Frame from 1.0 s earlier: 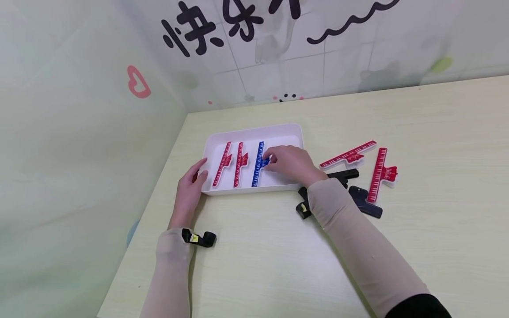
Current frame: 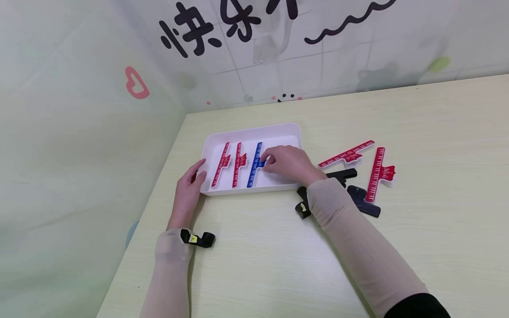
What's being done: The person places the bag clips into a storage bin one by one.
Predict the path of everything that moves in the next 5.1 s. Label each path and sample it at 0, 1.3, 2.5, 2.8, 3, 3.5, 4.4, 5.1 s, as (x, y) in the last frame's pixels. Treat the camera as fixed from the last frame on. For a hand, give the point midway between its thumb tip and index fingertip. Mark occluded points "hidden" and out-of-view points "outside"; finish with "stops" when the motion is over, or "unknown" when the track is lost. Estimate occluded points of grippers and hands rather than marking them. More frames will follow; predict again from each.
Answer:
right hand: (257, 166) (256, 160) (256, 159) (256, 159) (255, 160) (255, 159) (289, 138) (336, 147)

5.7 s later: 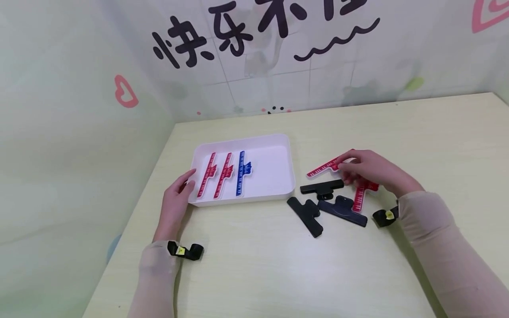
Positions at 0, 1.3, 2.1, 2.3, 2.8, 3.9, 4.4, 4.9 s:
red piano-pattern bag clip: (332, 164) (331, 149) (319, 146) (312, 144) (295, 141) (261, 157) (261, 165) (262, 170)
right hand: (330, 167) (331, 142) (318, 139) (311, 138) (297, 134) (263, 152) (260, 160) (259, 165)

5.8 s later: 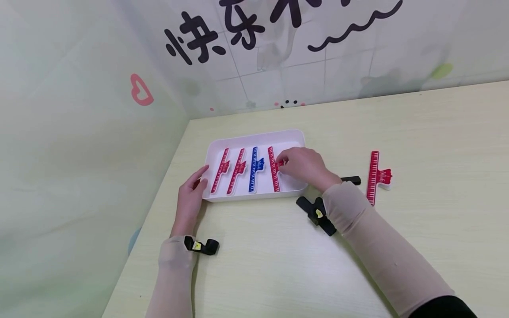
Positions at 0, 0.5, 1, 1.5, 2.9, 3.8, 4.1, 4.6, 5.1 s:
right hand: (270, 166) (272, 168) (274, 171) (273, 173) (270, 161) (288, 138) (294, 143) (325, 140) (365, 140)

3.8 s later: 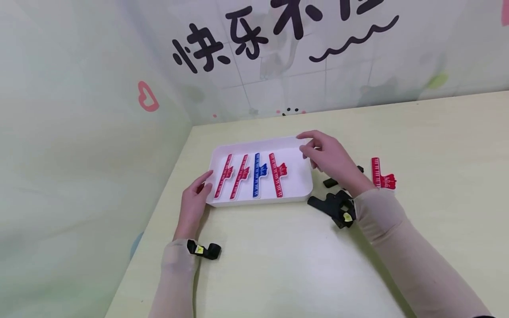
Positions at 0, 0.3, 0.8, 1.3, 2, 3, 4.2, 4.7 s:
red piano-pattern bag clip: (379, 181) (379, 181) (379, 181) (379, 181) (379, 181) (383, 189) (384, 172) (366, 170)
right hand: (290, 143) (296, 148) (326, 146) (364, 146) (388, 161) (378, 179) (381, 166) (365, 161)

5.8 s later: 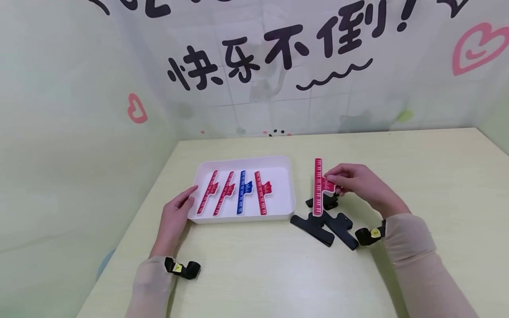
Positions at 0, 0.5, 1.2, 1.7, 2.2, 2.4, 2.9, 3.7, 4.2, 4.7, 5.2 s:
red piano-pattern bag clip: (321, 186) (304, 179) (286, 175) (280, 183) (278, 187) stops
right hand: (320, 178) (303, 172) (284, 168) (278, 176) (275, 178) (274, 181) (272, 184) (273, 186) (273, 187) (273, 179) (289, 162)

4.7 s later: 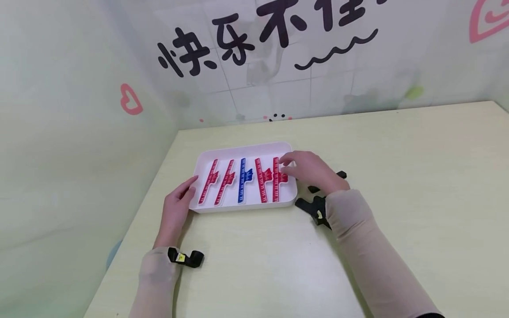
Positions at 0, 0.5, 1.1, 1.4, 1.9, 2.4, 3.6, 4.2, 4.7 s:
right hand: (274, 167) (289, 149) (301, 152) (303, 152) (305, 155) (314, 164) (325, 166) (321, 169) (319, 170)

